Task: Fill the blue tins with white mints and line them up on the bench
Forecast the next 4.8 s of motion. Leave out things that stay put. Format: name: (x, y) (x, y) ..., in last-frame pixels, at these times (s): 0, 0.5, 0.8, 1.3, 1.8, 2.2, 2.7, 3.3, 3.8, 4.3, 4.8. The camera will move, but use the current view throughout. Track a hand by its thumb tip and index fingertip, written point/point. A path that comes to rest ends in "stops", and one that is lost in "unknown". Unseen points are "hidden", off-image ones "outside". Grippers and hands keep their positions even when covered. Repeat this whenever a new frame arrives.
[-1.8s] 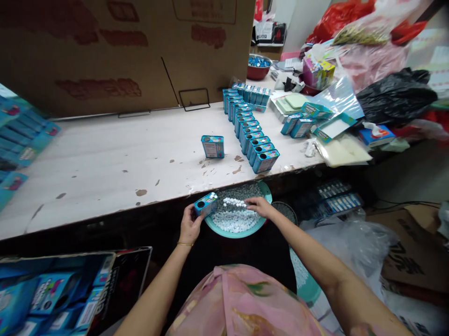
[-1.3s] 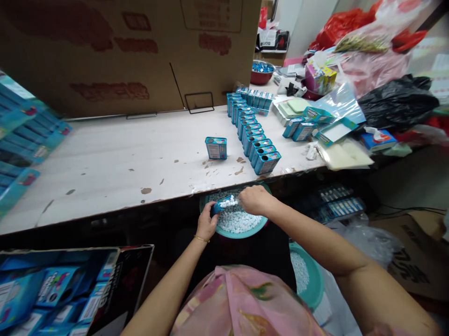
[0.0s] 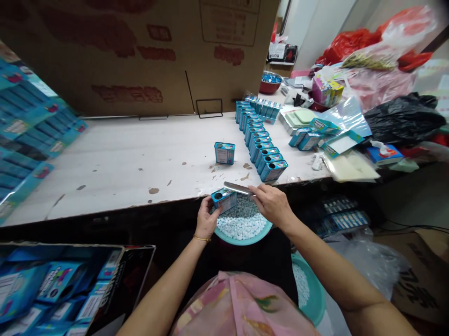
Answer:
metal scoop: (239, 189) (255, 164) (253, 190) (251, 213) (258, 217) (238, 217) (244, 203) (244, 202) (243, 217) (245, 204) (239, 203)
blue tin: (224, 200) (226, 163) (224, 160) stops
blue tin: hidden hidden hidden (54, 280) (110, 247) (209, 228) (226, 209) (228, 210) (220, 211) (224, 209) (231, 207)
left hand: (222, 207)/(216, 197) (221, 171)/(218, 160) (173, 178)/(167, 169) (77, 287)/(72, 264) (88, 261)/(86, 250) (198, 224)/(198, 220) (231, 212)/(227, 203) (232, 214)/(229, 206) (220, 211)/(214, 204) (226, 214)/(222, 204) (231, 214)/(228, 204)
right hand: (252, 198)/(246, 189) (264, 177)/(260, 166) (263, 202)/(260, 191) (258, 219)/(257, 214) (264, 218)/(262, 216) (242, 219)/(240, 215) (256, 208)/(251, 202) (255, 203)/(252, 201) (244, 220)/(242, 216) (255, 209)/(251, 205) (249, 205)/(248, 206)

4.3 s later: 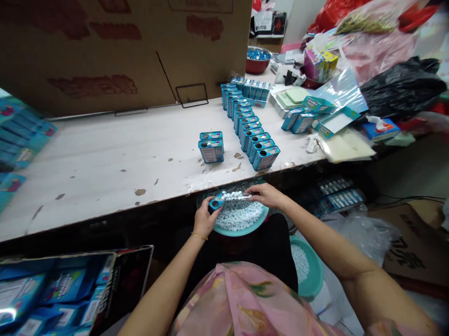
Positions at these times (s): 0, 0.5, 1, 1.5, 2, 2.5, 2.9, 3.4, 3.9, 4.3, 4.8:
metal scoop: (239, 196) (231, 196) (238, 202) (232, 197) (227, 197) (233, 207) (231, 201) (229, 197) (236, 208) (228, 203) (229, 200)
blue tin: (217, 203) (224, 200) (203, 208) (211, 204) (221, 202) (201, 208) (201, 206) (221, 204) (207, 207) (199, 207) (220, 205)
left hand: (220, 208)/(215, 198) (225, 207)/(221, 197) (203, 212)/(197, 203) (215, 208)/(210, 199) (222, 208)/(219, 198) (203, 211)/(197, 203) (205, 210)/(198, 201) (223, 209)/(221, 198) (210, 213)/(204, 204) (203, 212)/(196, 203) (220, 210)/(218, 199)
right hand: (249, 200)/(244, 196) (242, 197)/(241, 198) (240, 206)/(238, 203) (245, 202)/(239, 196) (238, 198)/(237, 200) (236, 210)/(234, 206) (243, 206)/(239, 201) (237, 200)/(237, 200) (244, 210)/(242, 207) (241, 208)/(237, 203) (236, 203)/(236, 203)

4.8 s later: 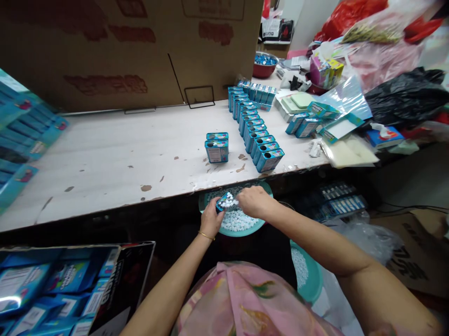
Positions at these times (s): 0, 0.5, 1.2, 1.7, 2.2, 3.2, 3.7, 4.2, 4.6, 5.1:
metal scoop: (232, 200) (244, 194) (251, 174) (244, 197) (239, 205) (246, 207) (235, 205) (240, 196) (239, 200) (255, 195)
blue tin: (222, 204) (213, 208) (222, 178) (217, 160) stops
blue tin: hidden hidden hidden outside outside (198, 276) (203, 269) (216, 217) (229, 205) (215, 207)
left hand: (223, 209)/(221, 199) (216, 213)/(210, 202) (220, 174)/(220, 164) (133, 207)/(123, 199) outside (193, 273)/(203, 261) (195, 291)/(201, 266) (217, 221)/(210, 210) (228, 209)/(225, 200) (215, 206)/(209, 201)
right hand: (239, 202)/(239, 203) (255, 198)/(253, 193) (264, 183)/(259, 174) (254, 206)/(252, 197) (247, 212)/(247, 205) (254, 209)/(250, 209) (240, 210)/(237, 204) (253, 203)/(247, 197) (249, 201)/(247, 200) (263, 199)/(259, 196)

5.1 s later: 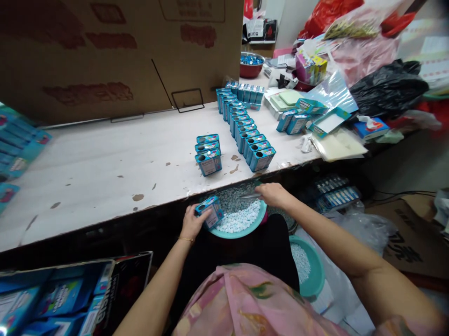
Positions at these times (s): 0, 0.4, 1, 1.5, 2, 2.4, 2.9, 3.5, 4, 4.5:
metal scoop: (250, 195) (254, 210) (241, 209) (241, 203) (253, 200) (240, 212) (240, 200) (245, 201) (238, 211) (238, 202)
blue tin: (210, 211) (215, 227) (214, 225) (230, 207) (222, 207) (213, 210) (223, 207) (223, 205) (214, 207) (224, 207)
left hand: (211, 209)/(204, 205) (211, 223)/(208, 222) (213, 225)/(207, 220) (231, 212)/(227, 203) (223, 213)/(218, 205) (211, 211)/(205, 206) (225, 211)/(221, 202) (226, 211)/(221, 202) (216, 211)/(209, 204) (226, 211)/(223, 201)
right hand: (259, 198)/(255, 195) (264, 211)/(260, 210) (247, 213)/(243, 208) (252, 205)/(249, 202) (267, 201)/(261, 199) (242, 215)/(240, 212) (251, 204)/(245, 198) (257, 201)/(254, 197) (241, 215)/(238, 210) (249, 205)/(245, 203)

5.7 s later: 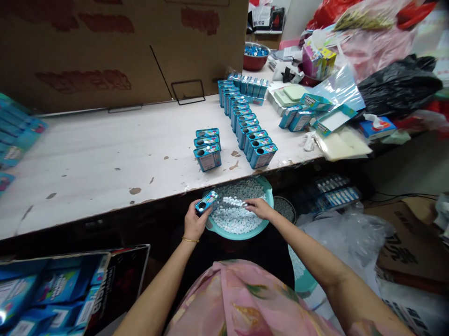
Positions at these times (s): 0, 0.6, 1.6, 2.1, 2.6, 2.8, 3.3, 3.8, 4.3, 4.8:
metal scoop: (236, 202) (231, 198) (239, 202) (256, 192) (251, 203) (249, 207) (241, 211) (248, 209) (242, 208) (233, 200)
blue tin: (206, 203) (222, 205) (225, 206) (217, 196) (213, 162) stops
blue tin: hidden hidden hidden hidden hidden (68, 292) (78, 279) (162, 253) (188, 281) (196, 218)
left hand: (211, 208)/(204, 201) (223, 210)/(221, 200) (229, 211)/(224, 201) (219, 201)/(214, 191) (208, 172)/(195, 160) (100, 219)/(80, 216) (101, 272)/(83, 271) (151, 249)/(158, 242) (183, 294)/(204, 258) (196, 223)/(192, 210)
right hand: (246, 208)/(242, 204) (242, 202)/(242, 203) (249, 203)/(247, 201) (267, 197)/(264, 190) (263, 209)/(258, 202) (257, 212)/(255, 205) (246, 216)/(245, 211) (256, 213)/(252, 208) (249, 209)/(246, 208) (242, 206)/(238, 201)

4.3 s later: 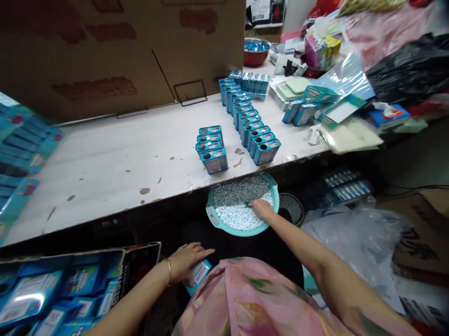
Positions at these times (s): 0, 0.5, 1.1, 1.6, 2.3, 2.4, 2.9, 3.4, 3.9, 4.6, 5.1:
metal scoop: (248, 204) (238, 197) (241, 196) (256, 193) (241, 197) (243, 196) (236, 195) (239, 204) (243, 195) (242, 193) (241, 204)
blue tin: (199, 275) (203, 215) (232, 200) (227, 200) (212, 198) (217, 197) (228, 199) (216, 200) (219, 198) (224, 200) (214, 201)
left hand: (194, 287)/(213, 253) (203, 219)/(199, 207) (232, 205)/(229, 196) (226, 205)/(221, 196) (216, 202)/(207, 195) (219, 202)/(212, 194) (229, 205)/(226, 196) (218, 203)/(210, 198) (222, 203)/(215, 195) (227, 205)/(222, 196) (217, 203)/(209, 198)
right hand: (255, 205)/(252, 204) (248, 203)/(243, 198) (252, 195)/(249, 194) (267, 197)/(262, 192) (253, 203)/(248, 198) (255, 200)/(249, 194) (246, 195)/(245, 197) (244, 209)/(240, 206) (255, 199)/(250, 194) (254, 195)/(253, 193) (242, 208)/(240, 205)

